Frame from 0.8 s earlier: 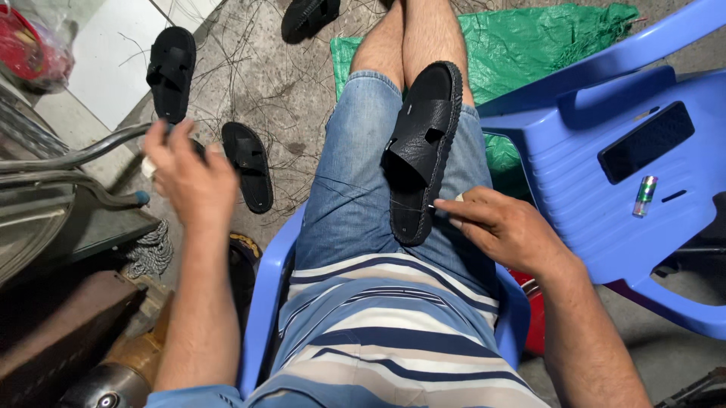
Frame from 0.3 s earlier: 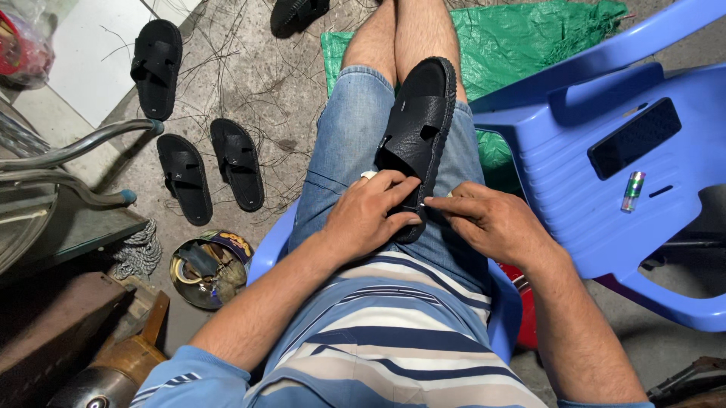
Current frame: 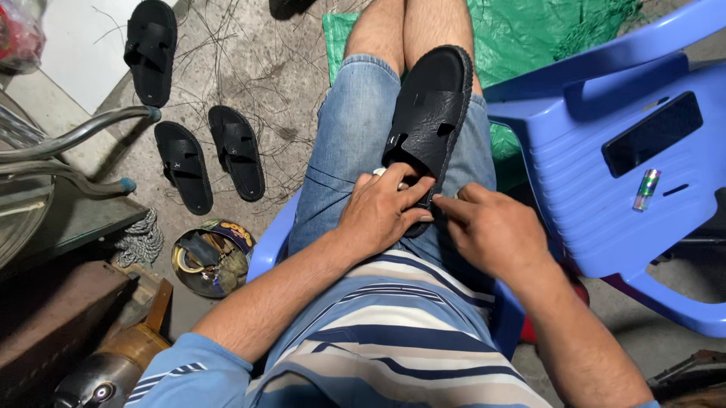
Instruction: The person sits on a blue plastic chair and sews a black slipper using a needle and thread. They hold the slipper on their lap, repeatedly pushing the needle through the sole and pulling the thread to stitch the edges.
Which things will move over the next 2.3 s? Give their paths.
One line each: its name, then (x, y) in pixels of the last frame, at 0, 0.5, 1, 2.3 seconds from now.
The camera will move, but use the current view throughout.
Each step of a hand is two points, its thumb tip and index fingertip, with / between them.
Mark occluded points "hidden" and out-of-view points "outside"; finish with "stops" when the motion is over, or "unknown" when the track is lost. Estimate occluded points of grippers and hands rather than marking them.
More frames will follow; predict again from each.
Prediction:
sewing needle (awl): (427, 206) (422, 203) (430, 207) (405, 217)
left hand: (432, 219)/(435, 181) (415, 216)/(418, 191) (419, 221)/(426, 214) (395, 223)/(401, 191)
right hand: (453, 223)/(437, 202) (441, 224)/(430, 204) (438, 224)/(428, 207) (412, 223)/(406, 211)

